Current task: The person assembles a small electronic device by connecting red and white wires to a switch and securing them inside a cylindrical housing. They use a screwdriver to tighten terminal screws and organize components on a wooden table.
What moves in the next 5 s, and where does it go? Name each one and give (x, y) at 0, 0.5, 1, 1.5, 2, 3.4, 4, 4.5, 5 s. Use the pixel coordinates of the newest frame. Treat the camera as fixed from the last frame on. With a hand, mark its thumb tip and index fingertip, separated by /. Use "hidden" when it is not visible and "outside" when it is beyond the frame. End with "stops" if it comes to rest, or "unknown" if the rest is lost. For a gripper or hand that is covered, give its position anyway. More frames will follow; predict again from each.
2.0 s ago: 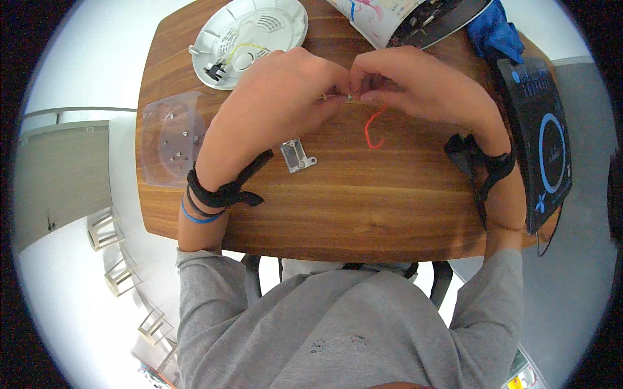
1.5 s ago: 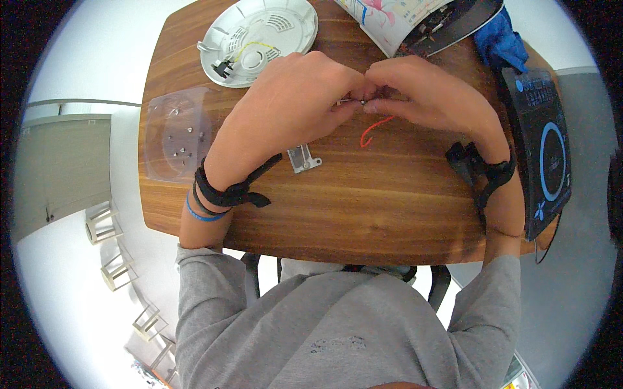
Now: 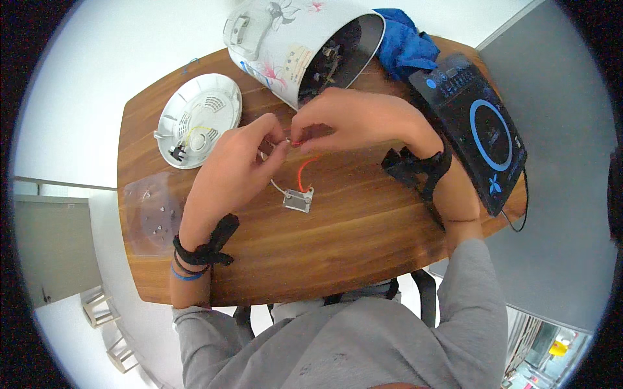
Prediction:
white floral rice cooker housing: (302, 49) (302, 49) (302, 49) (302, 49) (303, 57) (299, 60) (285, 63) stops
small metal plate with white wires: (298, 199) (297, 199) (297, 200) (295, 200) (296, 199) (295, 199) (295, 199) (289, 192) (285, 184)
short red wire: (302, 168) (316, 163) (312, 163) (292, 167) (292, 163) (292, 165) (291, 162) (289, 141) (296, 137)
left hand: (286, 147)/(277, 142) (287, 148)/(286, 138) (284, 152)/(286, 144) (284, 155)/(286, 146) (283, 155)/(287, 145) (285, 157)/(287, 147) (287, 149)/(286, 142) (281, 133)/(281, 126) (282, 127)/(280, 120)
right hand: (304, 149)/(297, 141) (306, 146)/(301, 140) (307, 140)/(305, 135) (303, 145)/(293, 133) (337, 114)/(337, 106) (333, 109)/(330, 103) (307, 131)/(307, 123) (307, 119)/(308, 107) (303, 128)/(301, 115)

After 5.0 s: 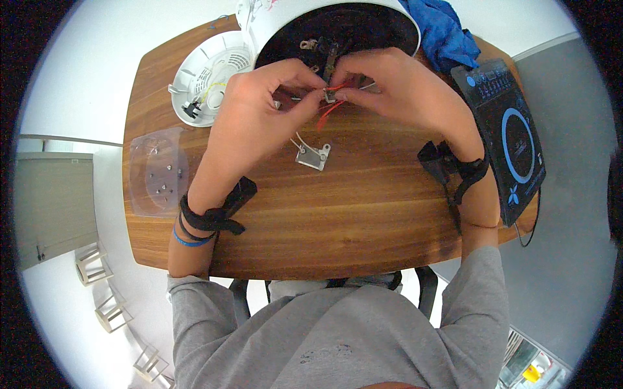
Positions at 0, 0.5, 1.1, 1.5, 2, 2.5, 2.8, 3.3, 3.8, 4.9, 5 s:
left hand: (318, 95)/(317, 87) (318, 96)/(318, 84) (314, 91)/(306, 70) (313, 91)/(310, 67) (314, 91)/(311, 70) (313, 89)/(312, 73) (312, 89)/(310, 75) (312, 90)/(307, 77) (311, 89)/(308, 75) (304, 88)/(304, 77) (304, 88)/(303, 77)
right hand: (340, 99)/(339, 86) (334, 96)/(336, 83) (335, 82)/(336, 74) (333, 82)/(331, 74) (332, 80)/(331, 73) (331, 82)/(331, 74) (330, 84)/(332, 75) (324, 87)/(332, 78) (322, 85)/(335, 77) (335, 94)/(326, 81) (335, 94)/(326, 81)

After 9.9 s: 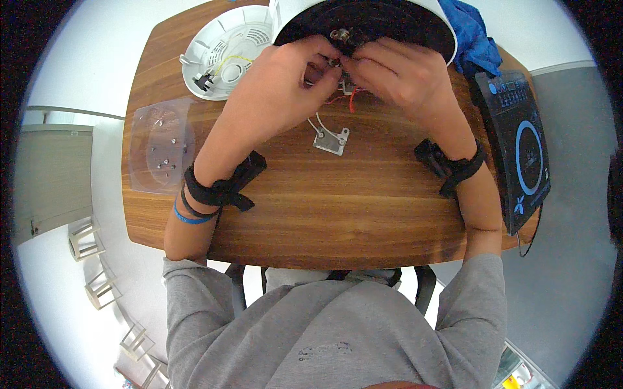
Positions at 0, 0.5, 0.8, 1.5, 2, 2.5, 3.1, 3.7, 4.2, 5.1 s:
white floral rice cooker housing: (364, 19) (364, 19) (364, 19) (364, 19) (364, 19) (364, 19) outside (354, 5) (352, 4) (349, 6)
short red wire: (353, 96) (353, 96) (353, 96) (354, 95) (352, 97) (349, 101) (350, 98) (356, 76) (362, 65) (357, 65)
screwdriver with red and white handle: hidden hidden hidden hidden hidden hidden hidden hidden (425, 6) (440, 19)
left hand: (334, 72)/(334, 60) (333, 73)/(333, 59) (333, 73)/(332, 61) (336, 74)/(332, 61) (334, 74)/(330, 65) (334, 74)/(331, 62) (340, 73)/(332, 61) (336, 67)/(325, 61) (333, 57)/(323, 51) (332, 56)/(321, 50)
right hand: (360, 79)/(356, 66) (366, 77)/(353, 61) (364, 77)/(350, 63) (361, 75)/(357, 64) (349, 69)/(348, 57) (346, 70)/(348, 63) (357, 72)/(357, 59) (411, 69)/(416, 63) (410, 62)/(400, 25) (411, 32)/(404, 18)

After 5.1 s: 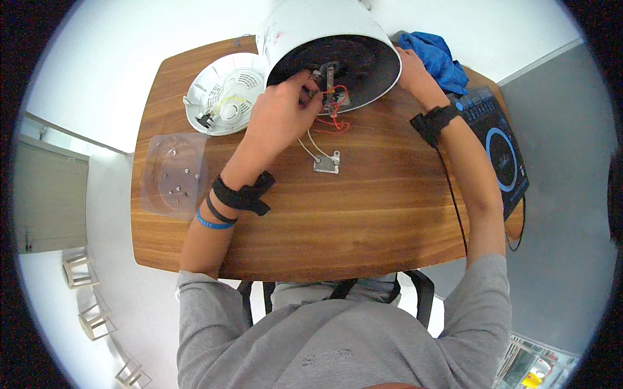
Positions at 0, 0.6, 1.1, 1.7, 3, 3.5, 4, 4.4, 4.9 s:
small metal plate with white wires: (327, 162) (327, 162) (327, 161) (331, 152) (337, 148) stops
short red wire: (340, 102) (342, 102) (345, 103) (350, 81) (361, 79) (359, 77) stops
screwdriver with red and white handle: (407, 52) (417, 60) (400, 98) (374, 56) (383, 92) (377, 96) stops
left hand: (319, 96)/(310, 90) (322, 99)/(316, 91) (326, 99)/(319, 91) (326, 100)/(327, 82) (334, 99)/(333, 81) (332, 104)/(333, 81) (330, 106)/(329, 84) stops
right hand: (386, 66)/(379, 54) (417, 61)/(427, 70) (400, 106)/(402, 89) (384, 62)/(384, 50) (388, 106)/(397, 100) (381, 108)/(394, 103) (380, 111)/(392, 105) (379, 111)/(398, 109) (381, 110)/(393, 101)

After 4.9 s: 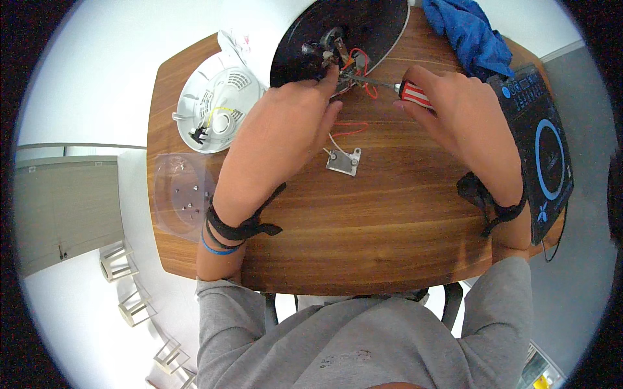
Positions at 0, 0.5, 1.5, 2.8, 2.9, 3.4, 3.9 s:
screwdriver with red and white handle: (395, 88) (397, 85) (389, 91) (382, 91) stops
right hand: (406, 102)/(421, 89) (408, 100)/(419, 84) (404, 103)/(419, 89) (386, 101)/(401, 80) stops

